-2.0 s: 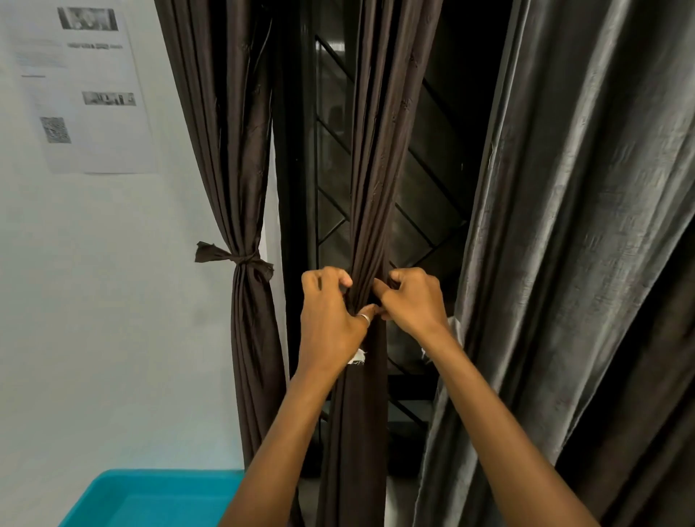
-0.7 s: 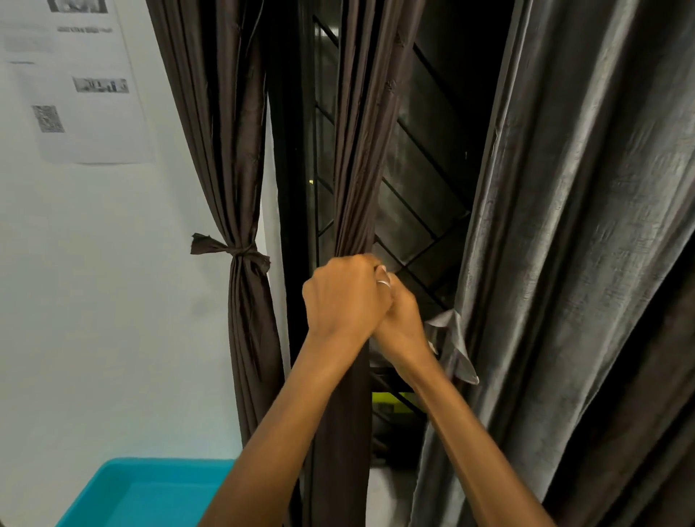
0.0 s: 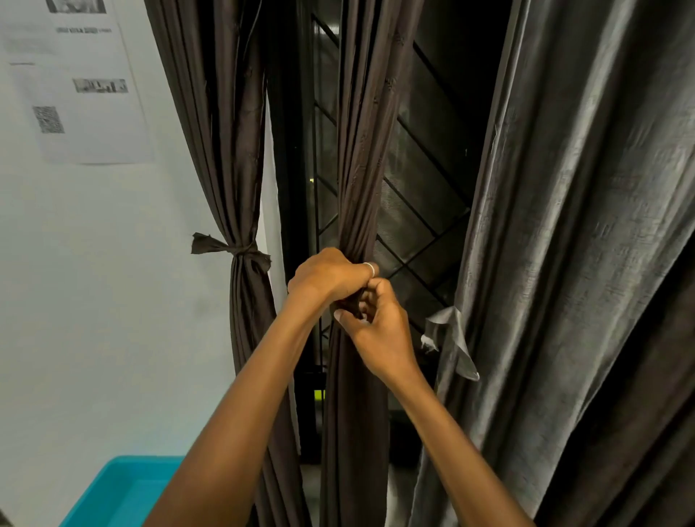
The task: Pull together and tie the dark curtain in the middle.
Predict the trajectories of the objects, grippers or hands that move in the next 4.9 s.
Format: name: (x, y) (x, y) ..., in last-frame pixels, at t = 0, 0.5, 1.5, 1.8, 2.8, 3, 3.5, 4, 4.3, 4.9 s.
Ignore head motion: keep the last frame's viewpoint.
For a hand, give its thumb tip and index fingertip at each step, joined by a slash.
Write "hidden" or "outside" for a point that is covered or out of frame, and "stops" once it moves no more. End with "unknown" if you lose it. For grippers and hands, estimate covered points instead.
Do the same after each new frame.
dark brown curtain: (357, 230) (354, 231) (353, 237) (353, 234) (358, 235) (362, 235) (364, 237) (370, 240) stops
left hand: (379, 268)/(357, 287) (364, 266)/(352, 293) (343, 291)/(355, 280) (339, 288)/(356, 289) (347, 279)/(348, 280) (347, 274)/(349, 278) (345, 272)/(348, 276) (345, 279)/(345, 274) (345, 285)/(345, 281) (362, 282)/(358, 276)
right hand: (335, 308)/(352, 287) (357, 312)/(372, 288) (363, 298)/(364, 294) (353, 280)/(352, 279) (340, 309)/(358, 296) (345, 298)/(360, 295) (376, 295)/(372, 275) (396, 288)/(393, 285) (408, 288)/(405, 285) (384, 294)/(390, 279)

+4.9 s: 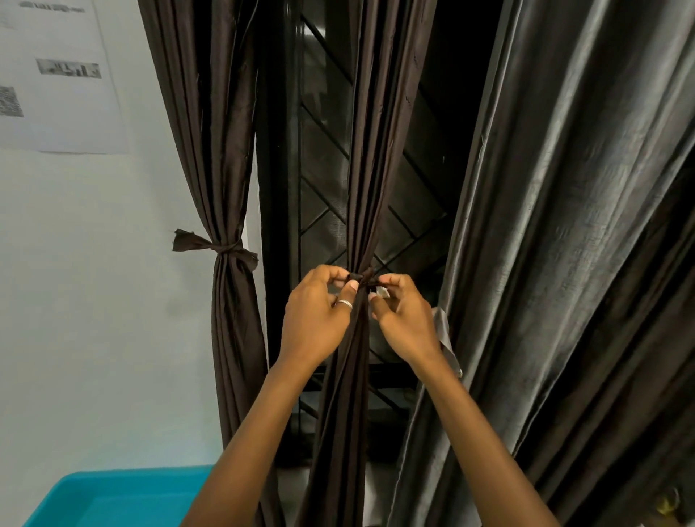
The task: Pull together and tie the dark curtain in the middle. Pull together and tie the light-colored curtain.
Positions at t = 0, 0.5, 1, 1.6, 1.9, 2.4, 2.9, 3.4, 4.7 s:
light grey textured curtain: (532, 244) (532, 244) (532, 244) (542, 269) (555, 272) (540, 284) (515, 280) (521, 277) (549, 290)
left hand: (353, 281)/(347, 275) (375, 322)/(372, 316) (408, 329)/(409, 330) (430, 337)/(432, 338) (432, 330)/(424, 331) (418, 333)/(413, 338) (407, 331)/(408, 346) (407, 332)/(397, 333) (437, 335)/(434, 352)
right hand: (371, 293)/(377, 278) (399, 337)/(399, 327) (432, 333)/(431, 326) (432, 317)/(437, 320) (426, 340)/(423, 344) (420, 355)/(412, 349) (503, 333)/(526, 331) (503, 346)/(513, 361) (524, 347)/(552, 336)

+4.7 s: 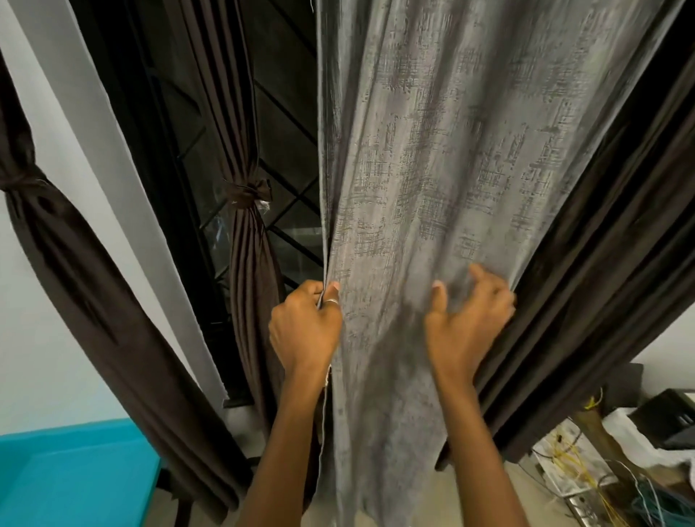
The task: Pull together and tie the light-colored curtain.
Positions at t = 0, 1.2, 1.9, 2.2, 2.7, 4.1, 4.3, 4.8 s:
light grey textured curtain: (429, 217) (476, 217) (486, 213) (471, 211) (463, 218) (522, 218) (515, 217) (480, 216)
left hand: (332, 279)/(330, 299) (390, 288)/(392, 314) (385, 287)/(380, 310) (373, 284)/(363, 312) (368, 283)/(355, 317) (408, 278)/(398, 311) (407, 281)/(399, 313) (393, 276)/(378, 310)
right hand: (436, 287)/(469, 271) (399, 305)/(391, 311) (419, 297)/(435, 275) (466, 263)/(513, 245) (462, 286)/(468, 302) (484, 289)/(500, 273) (516, 266)/(573, 254) (526, 262)/(537, 259)

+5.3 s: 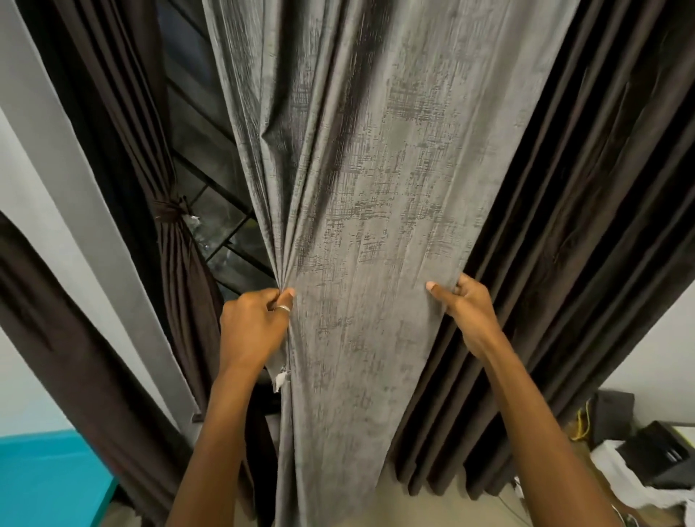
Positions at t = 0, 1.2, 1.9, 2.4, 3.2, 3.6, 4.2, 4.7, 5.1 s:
light grey textured curtain: (369, 234) (374, 242) (366, 246) (356, 246) (354, 243) (342, 244) (341, 242) (346, 245) (345, 247)
left hand: (289, 290)/(267, 324) (365, 309)/(352, 314) (336, 322)/(342, 317) (331, 305)/(319, 323) (352, 310)/(342, 310) (344, 318)/(351, 284) (332, 304)/(314, 289) (341, 306)/(358, 302) (351, 307)/(349, 316)
right hand: (428, 285)/(429, 271) (342, 335)/(342, 319) (365, 314)/(353, 290) (366, 307)/(375, 304) (364, 323)/(352, 306) (362, 324)/(338, 298) (365, 303)/(363, 290) (376, 299)/(366, 292) (364, 307)/(364, 289)

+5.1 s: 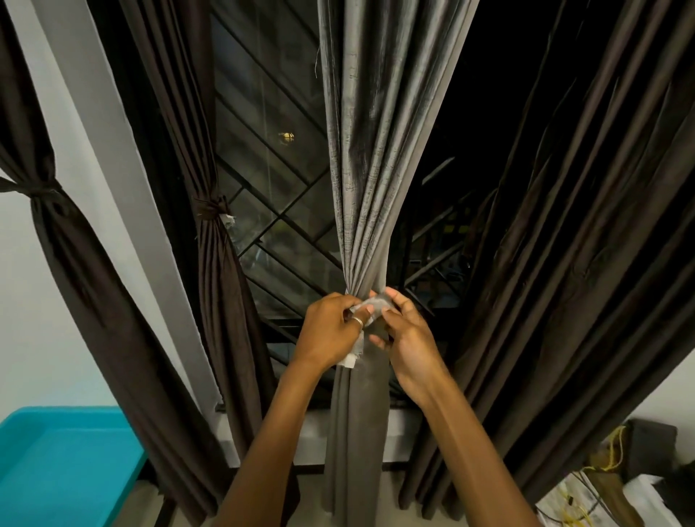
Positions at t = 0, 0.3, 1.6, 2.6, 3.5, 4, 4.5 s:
light grey textured curtain: (366, 248) (363, 247) (352, 244) (350, 245) (367, 253) (376, 257) (377, 255)
left hand: (368, 305)/(367, 313) (364, 306)/(362, 315) (351, 315)/(339, 323) (351, 308)/(339, 319) (353, 308)/(350, 314) (357, 313)/(352, 320) (349, 316)/(344, 321)
right hand: (381, 305)/(382, 289) (346, 339)/(361, 319) (357, 292)/(355, 290) (342, 326)/(355, 320) (383, 324)/(380, 323) (389, 328)/(398, 338) (409, 325)/(416, 335)

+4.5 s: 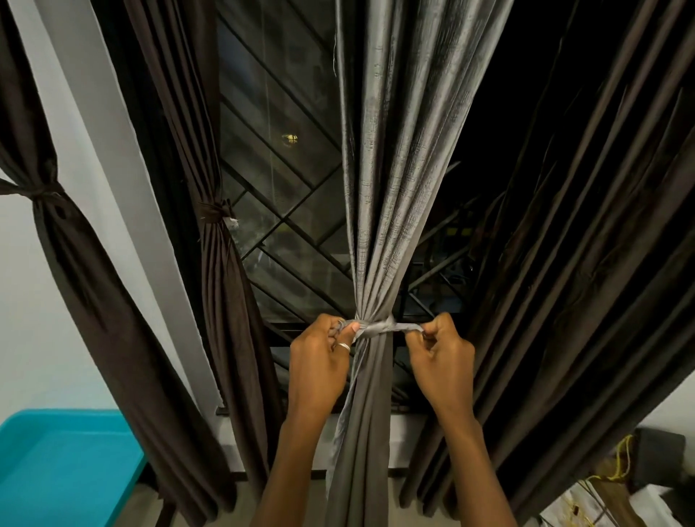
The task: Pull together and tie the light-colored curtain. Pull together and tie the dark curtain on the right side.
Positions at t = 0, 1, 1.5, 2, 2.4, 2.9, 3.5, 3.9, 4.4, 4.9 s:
light grey textured curtain: (382, 261) (382, 231) stops
wide dark brown curtain: (597, 277) (597, 277) (597, 277) (597, 277) (633, 245) (657, 245) (665, 241) (645, 224) (673, 221) (675, 228)
left hand: (353, 323)/(348, 328) (426, 359)/(415, 360) (450, 365)/(463, 363) (437, 342)/(456, 335) (471, 300)/(476, 295) (565, 221)/(542, 249) (541, 222)/(539, 261) (478, 209)/(471, 246) (533, 223)/(538, 249) (574, 219)/(544, 255)
right hand: (414, 332)/(422, 343) (464, 376)/(459, 372) (504, 384)/(497, 379) (510, 242)/(537, 237) (519, 248)/(520, 242) (520, 269)/(519, 278) (569, 224)/(583, 215) (610, 222)/(641, 242) (545, 241)/(538, 247) (533, 251)/(533, 249)

